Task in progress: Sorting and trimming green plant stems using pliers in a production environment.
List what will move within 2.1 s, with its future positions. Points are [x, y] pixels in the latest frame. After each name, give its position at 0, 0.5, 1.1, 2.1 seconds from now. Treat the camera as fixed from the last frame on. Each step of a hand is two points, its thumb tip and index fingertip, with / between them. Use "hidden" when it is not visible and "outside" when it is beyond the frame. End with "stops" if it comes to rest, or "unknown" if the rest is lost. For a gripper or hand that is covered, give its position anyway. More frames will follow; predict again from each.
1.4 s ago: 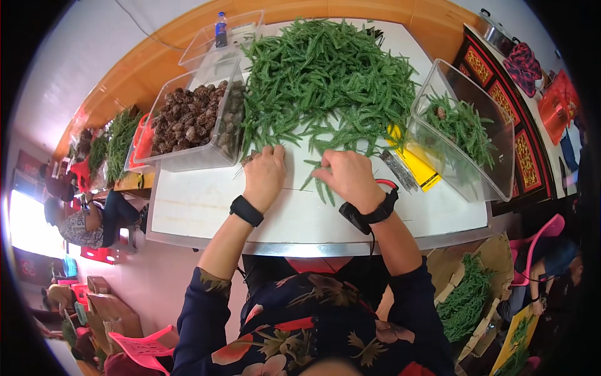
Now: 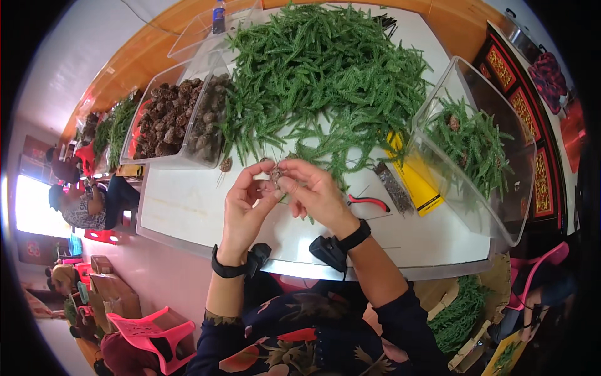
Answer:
small pine cone on wire: [276, 175] [301, 163] [333, 140] [310, 163]
green artificial pine sprig: [302, 192] [302, 192] [302, 192] [244, 156]
small pine cone on wire: [266, 188] [291, 195] hidden hidden
left hand: [277, 190]/[270, 163] [271, 186]/[267, 161] [272, 182]/[279, 159] [239, 172]/[237, 172]
right hand: [280, 182]/[276, 168] [306, 167]/[298, 157] [343, 140]/[332, 133] [313, 162]/[308, 158]

